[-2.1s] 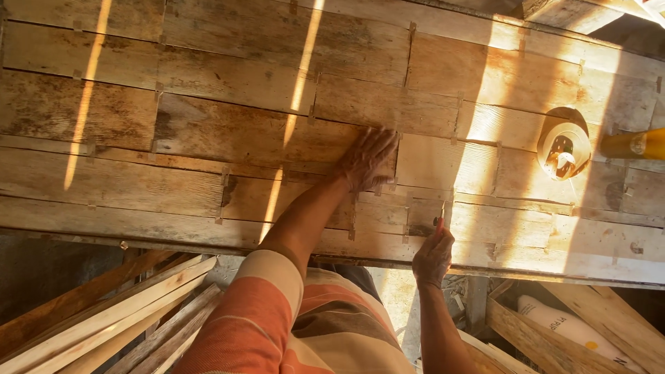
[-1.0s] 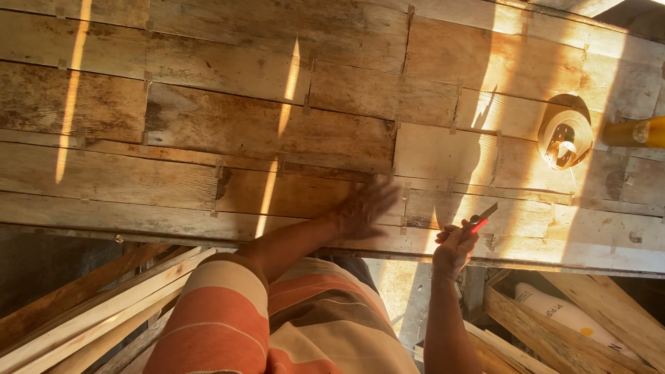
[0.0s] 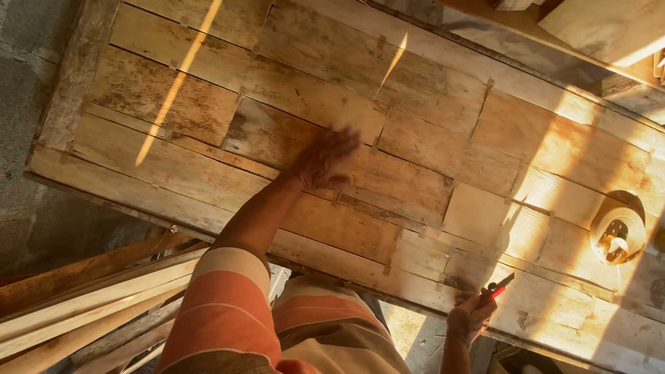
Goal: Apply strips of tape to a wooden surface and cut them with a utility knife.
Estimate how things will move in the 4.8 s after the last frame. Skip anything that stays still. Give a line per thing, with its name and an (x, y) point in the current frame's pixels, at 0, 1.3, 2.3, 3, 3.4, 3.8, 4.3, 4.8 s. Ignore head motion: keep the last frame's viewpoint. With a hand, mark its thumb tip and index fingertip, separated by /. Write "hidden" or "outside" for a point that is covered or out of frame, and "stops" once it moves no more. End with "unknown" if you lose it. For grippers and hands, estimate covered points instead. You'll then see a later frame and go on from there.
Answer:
red utility knife: (495, 292) (488, 287) (478, 286) (473, 288) (474, 286) (476, 271) (519, 193) (519, 56)
left hand: (352, 182)/(360, 140) (377, 44)/(372, 12) outside (441, 149)/(463, 110) (460, 165)/(468, 122) (464, 205)/(480, 169) (424, 145)/(403, 112) (425, 146)/(403, 109)
right hand: (476, 295)/(482, 289) (470, 291)/(481, 292) (464, 291)/(473, 290) (460, 292)/(470, 290) (461, 291)/(468, 290) (461, 279)/(460, 273) (489, 191)/(478, 189) (494, 69)/(489, 68)

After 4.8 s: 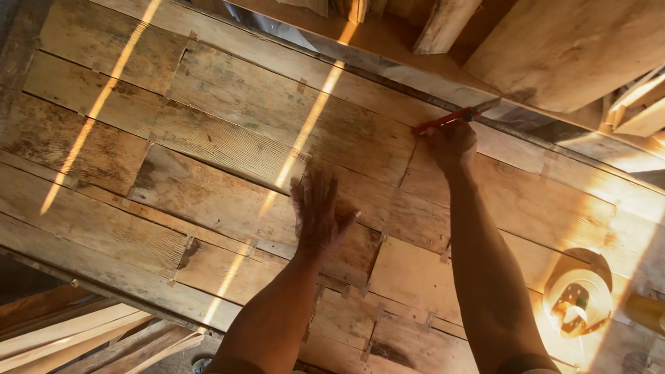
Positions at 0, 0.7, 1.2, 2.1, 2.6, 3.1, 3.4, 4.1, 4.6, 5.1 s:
red utility knife: (455, 117) (463, 117) (451, 126) (435, 168) (435, 172) (436, 171) (431, 174) (421, 211) (416, 220) (425, 227)
left hand: (360, 211)/(333, 173) (359, 210)/(334, 173) (360, 207)/(334, 170) (358, 208)/(335, 172) (355, 209)/(335, 172) (355, 210)/(333, 174) (354, 212)/(332, 175) (361, 216)/(331, 170) (361, 219)/(331, 171) (355, 226)/(339, 175)
right hand: (432, 129)/(427, 128) (434, 125)/(434, 127) (431, 137)/(432, 134) (417, 178)/(419, 175) (412, 185)/(413, 184) (410, 183)/(412, 184) (412, 179)/(408, 175) (394, 223)/(396, 221) (400, 224)/(402, 220) (408, 234)/(409, 237)

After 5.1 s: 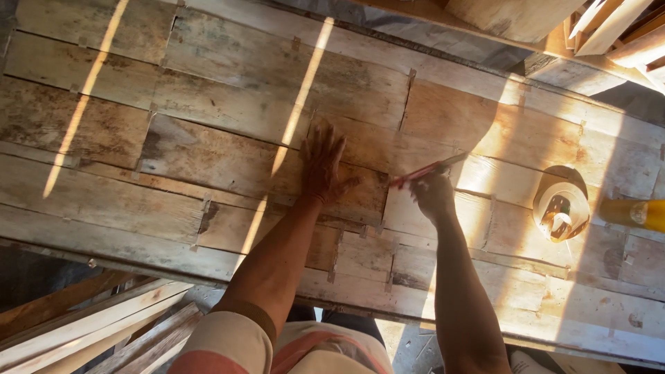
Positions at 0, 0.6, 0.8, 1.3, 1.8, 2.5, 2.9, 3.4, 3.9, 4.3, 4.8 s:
red utility knife: (427, 170) (415, 199) (416, 200) (396, 194) (396, 199) (428, 204) (427, 206) (421, 220) (407, 237) (407, 238) (419, 240)
left hand: (363, 178)/(341, 133) (362, 249)/(348, 207) (355, 257)/(343, 218) (353, 256)/(342, 217) (351, 256)/(341, 216) (352, 257)/(348, 219) (352, 257)/(348, 218) (349, 257)/(345, 218) (350, 257)/(343, 217) (349, 255)/(343, 215) (349, 252)/(337, 214)
right hand: (413, 179)/(413, 183) (398, 207)/(400, 204) (402, 206)/(403, 204) (380, 211)/(382, 213) (380, 207)/(381, 206) (406, 218)/(410, 216) (405, 221)/(406, 222) (406, 228)/(407, 226) (395, 256)/(395, 256) (394, 253)/(397, 251) (400, 253)/(397, 255)

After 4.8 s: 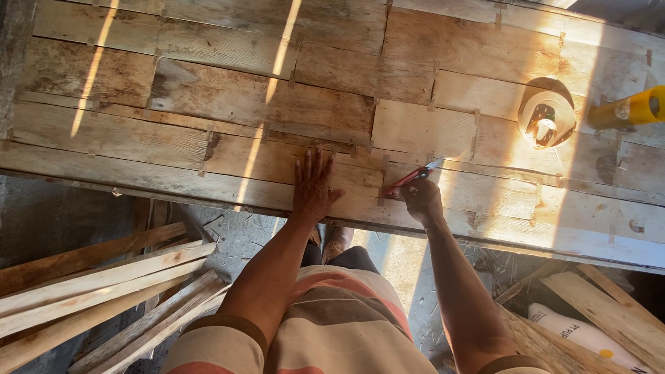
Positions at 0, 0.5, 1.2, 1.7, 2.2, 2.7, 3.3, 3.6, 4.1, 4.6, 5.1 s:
red utility knife: (414, 177) (401, 170) (354, 162) (361, 128) (295, 109) (308, 98) (306, 97) (341, 46) (347, 35) (346, 48) (357, 3)
left hand: (346, 191)/(332, 154) (344, 203)/(320, 167) (342, 203)/(320, 172) (342, 204)/(320, 172) (293, 166)/(272, 143) (272, 142)/(261, 115) (270, 119)/(265, 90) (271, 118)/(265, 91) (271, 114)/(263, 88) stops
right hand: (395, 191)/(393, 194) (383, 187)/(382, 188) (348, 179)/(347, 179) (349, 142)/(351, 139) (284, 127)/(289, 128) (296, 117)/(300, 115) (294, 112)/(297, 112) (319, 60)/(319, 62) (329, 51)/(334, 51) (330, 66)/(334, 66) (335, 17)/(341, 15)

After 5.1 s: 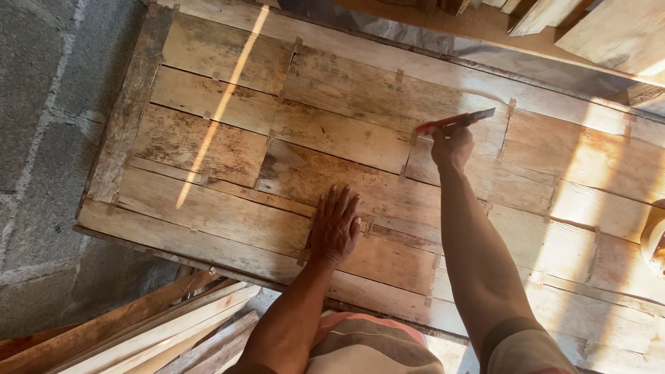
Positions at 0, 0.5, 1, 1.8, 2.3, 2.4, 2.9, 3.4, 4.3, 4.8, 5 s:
red utility knife: (455, 122) (457, 117) (444, 117) (444, 126) (455, 126) (455, 125) (451, 121) (444, 218) (515, 205) (517, 206) (530, 205)
left hand: (358, 217)/(355, 191) (356, 217)/(354, 191) (355, 217)/(353, 191) (355, 218)/(354, 191) (356, 217)/(354, 191) (356, 217)/(354, 191) (356, 217)/(354, 191) (355, 219)/(351, 194) (461, 280)/(461, 249) (452, 277)/(454, 246) (451, 275)/(454, 246)
right hand: (430, 130)/(436, 127) (432, 125)/(438, 125) (423, 128)/(430, 126) (421, 142)/(428, 140) (430, 141)/(435, 138) (432, 130)/(437, 128) (427, 128)/(433, 127) (427, 226)/(424, 224) (491, 212)/(491, 208) (496, 214)/(495, 210) (504, 209)/(500, 208)

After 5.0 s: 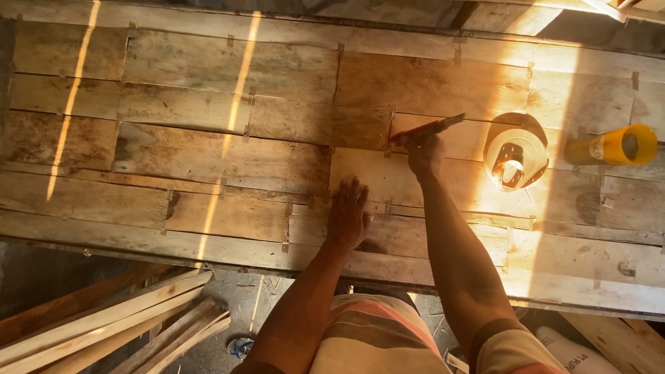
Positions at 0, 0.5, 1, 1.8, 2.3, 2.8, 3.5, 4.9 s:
red utility knife: (427, 129) (421, 151) (423, 181) (410, 194) (425, 194) (399, 201) (469, 191) (469, 140)
left hand: (369, 213)/(365, 185) (370, 215)/(366, 185) (370, 213)/(366, 182) (361, 216)/(364, 181) (341, 195)/(363, 181) (341, 205)/(360, 188) (382, 221)/(384, 183) (379, 225)/(381, 188)
right hand: (405, 139)/(402, 139) (402, 162)/(402, 160) (407, 191)/(402, 191) (395, 209)/(396, 205) (405, 204)/(407, 201) (377, 210)/(374, 210) (446, 197)/(449, 194) (453, 147)/(459, 148)

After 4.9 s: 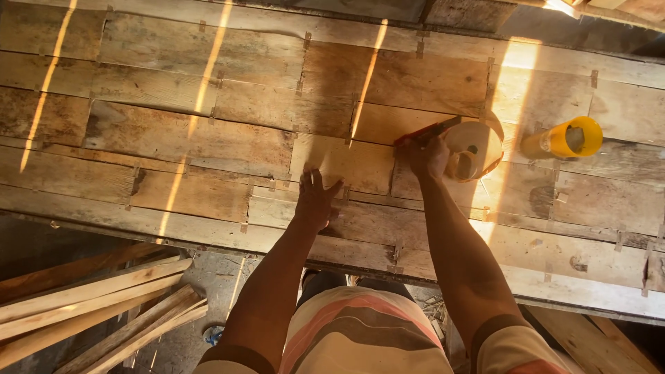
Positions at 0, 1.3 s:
red utility knife: (427, 132) (424, 234)
left hand: (338, 215)/(341, 178) (379, 285)/(379, 251)
right hand: (412, 139)/(419, 140) (408, 243)/(410, 239)

